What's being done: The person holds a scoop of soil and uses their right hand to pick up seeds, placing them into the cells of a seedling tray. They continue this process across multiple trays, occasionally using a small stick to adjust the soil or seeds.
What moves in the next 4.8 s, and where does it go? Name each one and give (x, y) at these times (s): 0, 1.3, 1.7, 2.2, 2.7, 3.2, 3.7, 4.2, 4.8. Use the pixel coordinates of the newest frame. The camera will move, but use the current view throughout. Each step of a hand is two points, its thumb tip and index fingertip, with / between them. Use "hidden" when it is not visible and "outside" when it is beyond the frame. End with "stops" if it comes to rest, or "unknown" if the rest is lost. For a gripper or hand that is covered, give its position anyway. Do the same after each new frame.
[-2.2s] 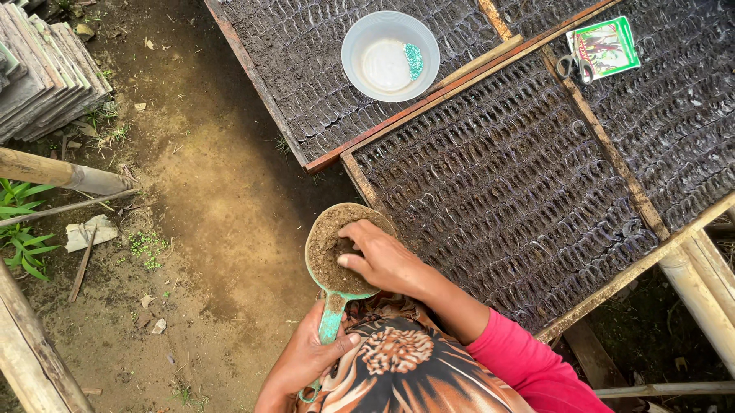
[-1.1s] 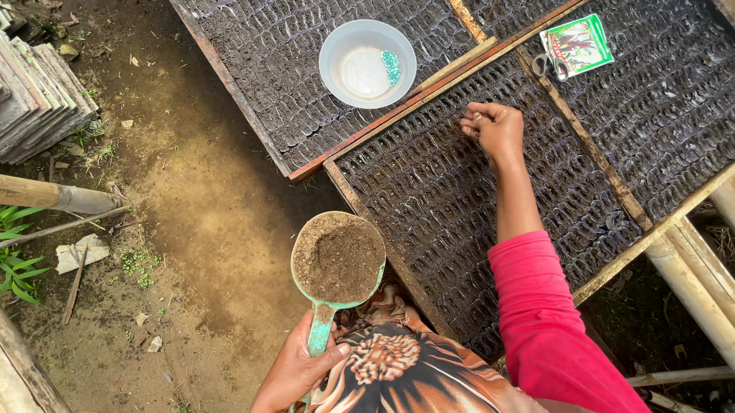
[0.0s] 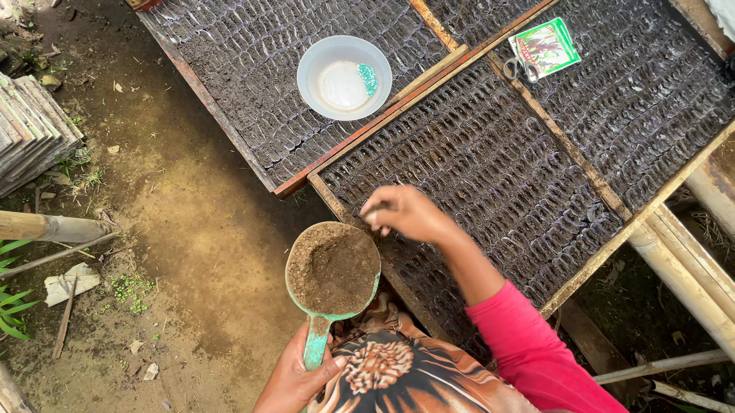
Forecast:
green plastic scoop of soil: (331, 280) (321, 288) (319, 292) (325, 286) (316, 280) (309, 279) (316, 272) stops
left hand: (345, 359)/(338, 326) (339, 366)/(327, 346) (339, 368)/(325, 341) (345, 360)/(334, 339) (339, 352)/(328, 337) (333, 351)/(315, 343) (337, 344)/(322, 335) (338, 346)/(331, 310) (341, 344)/(333, 303)
right hand: (371, 219)/(365, 218) (503, 85)/(498, 77) (511, 78)/(507, 68) (374, 218)/(361, 215) (326, 267)/(322, 263) (367, 151)/(364, 150) (370, 156)/(358, 149) (350, 188)/(338, 187) (341, 233)/(336, 231)

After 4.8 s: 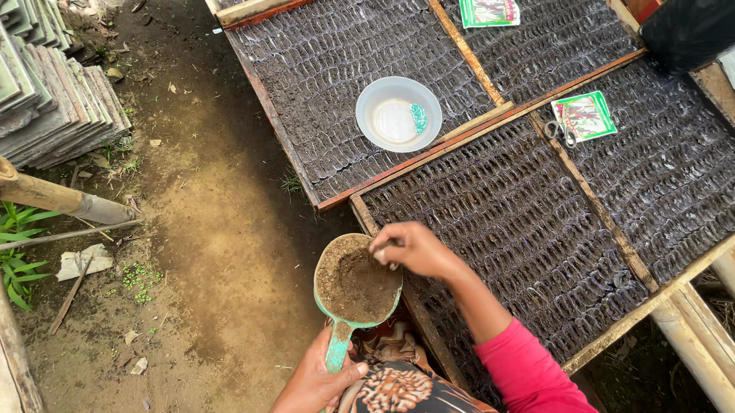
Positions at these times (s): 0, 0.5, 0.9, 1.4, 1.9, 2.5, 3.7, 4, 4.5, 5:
green plastic scoop of soil: (356, 289) (357, 292) (359, 292) (358, 289) (352, 292) (342, 297) (354, 291) (352, 291) (352, 287) (378, 259)
left hand: (367, 364)/(361, 322) (366, 370)/(358, 340) (370, 370)/(362, 327) (368, 364)/(362, 330) (361, 369)/(350, 343) (325, 338)/(336, 344) (364, 367)/(349, 347) (361, 366)/(347, 349) (353, 368)/(342, 347) (363, 351)/(362, 310)
right hand: (379, 254)/(374, 252) (476, 149)/(474, 143) (445, 163)/(438, 157) (352, 308)/(352, 283) (459, 166)/(454, 160) (543, 120)/(540, 110) (415, 219)/(410, 216) (527, 139)/(523, 121) (487, 186)/(492, 175) (500, 234)/(498, 223)

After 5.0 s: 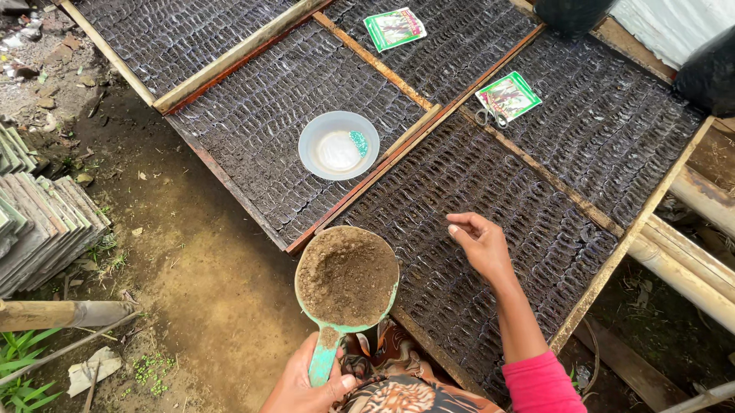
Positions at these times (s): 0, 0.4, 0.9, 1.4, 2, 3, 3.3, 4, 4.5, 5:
green plastic scoop of soil: (345, 288) (360, 241) (368, 159) (360, 90) (427, 64) (474, 76) stops
thin wooden skewer: hidden hidden hidden hidden (497, 128) (520, 162) (521, 166) (519, 167) (521, 195) (531, 227)
left hand: (350, 380)/(344, 340) (365, 327)/(354, 310) (363, 236)/(357, 226) (349, 155)/(340, 148) (413, 108)/(407, 106) (456, 111)/(453, 111) (450, 114)/(446, 110) (439, 99)/(427, 100) (428, 112)/(431, 124) (443, 110)/(443, 120)
right hand: (450, 230)/(446, 221) (478, 217)/(474, 210) (450, 129)/(452, 118) (436, 92)/(431, 101) (510, 122)/(492, 127) (537, 160)/(521, 162) (537, 163)/(520, 166) (535, 165)/(519, 167) (534, 192)/(519, 192) (544, 226)/(529, 223)

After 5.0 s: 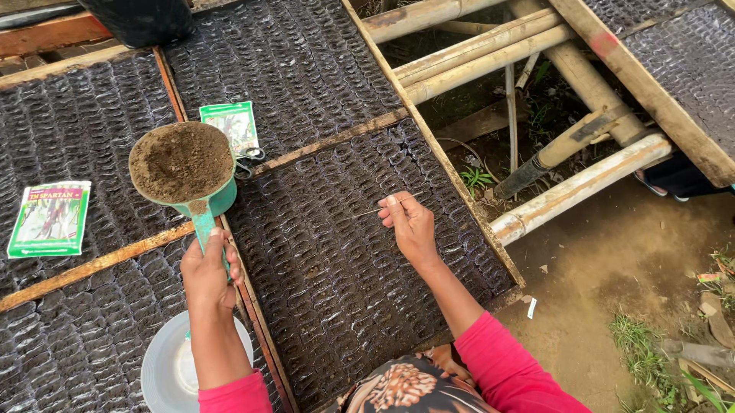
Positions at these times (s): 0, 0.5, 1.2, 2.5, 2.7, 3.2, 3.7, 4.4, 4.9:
green plastic scoop of soil: (186, 174) (189, 174) (176, 192) stops
thin wooden skewer: (387, 208) (391, 216) (438, 235) (413, 320) (371, 340) (323, 357) (296, 363) (194, 408) (197, 395)
left hand: (215, 231)/(228, 234) (220, 234)/(222, 237) (178, 294)/(169, 292) outside outside outside outside (203, 412)/outside (199, 400)/(215, 404)
right hand: (392, 198)/(381, 206) (400, 204)/(389, 210) (451, 228)/(436, 230) (427, 326)/(408, 326) (388, 341)/(368, 345) (339, 350)/(323, 348) (284, 345)/(290, 362) (181, 158)/(177, 152) (196, 158)/(192, 145)

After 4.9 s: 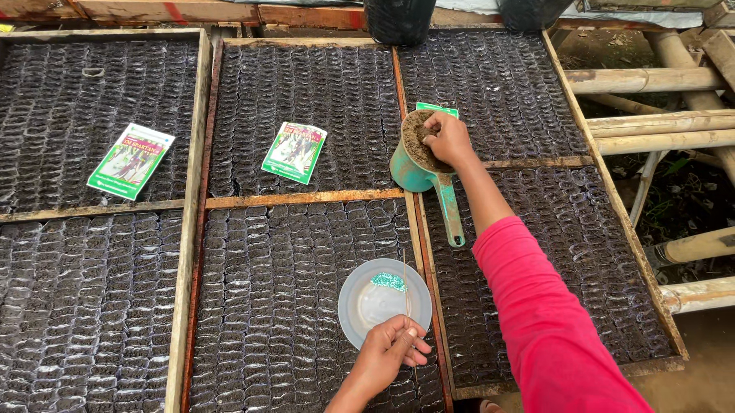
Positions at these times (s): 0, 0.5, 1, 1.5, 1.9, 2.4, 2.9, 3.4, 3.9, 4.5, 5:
thin wooden skewer: (410, 325) (373, 318) (373, 325) (365, 332) (373, 342) (386, 352) (389, 319) (401, 270) (520, 260) (502, 183) hidden
left hand: (414, 329)/(423, 338) (382, 331)/(393, 337) (380, 343)/(392, 346) (373, 350)/(386, 353) (380, 358)/(393, 362) (390, 356)/(401, 363) (396, 335)/(406, 344) (405, 282)/(416, 284) (406, 295)/(413, 281) (352, 310)/(339, 287) (349, 311)/(345, 302)
right hand: (424, 138)/(427, 127) (486, 232)/(480, 227) (462, 277)/(455, 269) (471, 334)/(464, 326) (475, 342)/(466, 335) (482, 305)/(476, 301) (464, 159)/(462, 154) (432, 225)/(427, 222) (524, 250)/(519, 253) (508, 176)/(500, 177) (481, 176)/(480, 175)

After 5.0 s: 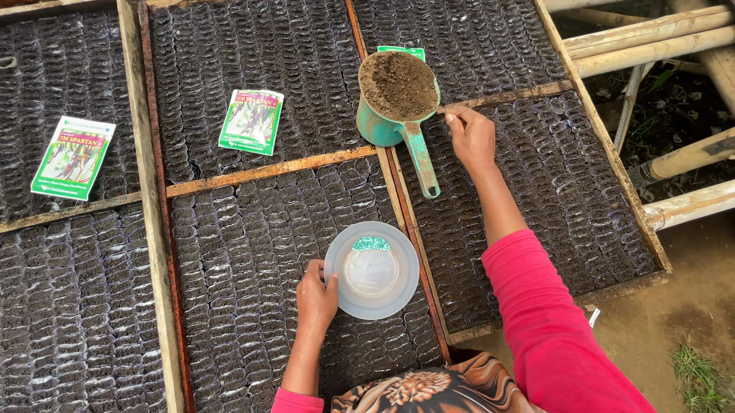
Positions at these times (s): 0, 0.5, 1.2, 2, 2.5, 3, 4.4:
green plastic scoop of soil: (397, 100) (397, 100) (397, 100) (397, 100) (397, 100) (395, 100) (390, 87)
translucent bowl of green seeds: (371, 270) (369, 274) (335, 297) stops
flat bamboo strip: (390, 187) (390, 187) (390, 187) (392, 190) (391, 188) (387, 179) (460, 163)
left hand: (334, 277)/(329, 268) (327, 281)/(326, 274) (295, 311)/(294, 305) (296, 310)/(294, 304) (293, 309)/(283, 301) (440, 187)/(404, 170) (368, 139)/(360, 140)
right hand: (451, 115)/(450, 116) (447, 215)/(444, 208) (470, 134)/(464, 129) (388, 195)/(399, 185) (390, 192)/(398, 183) (430, 200)/(416, 185) (444, 168)/(452, 159)

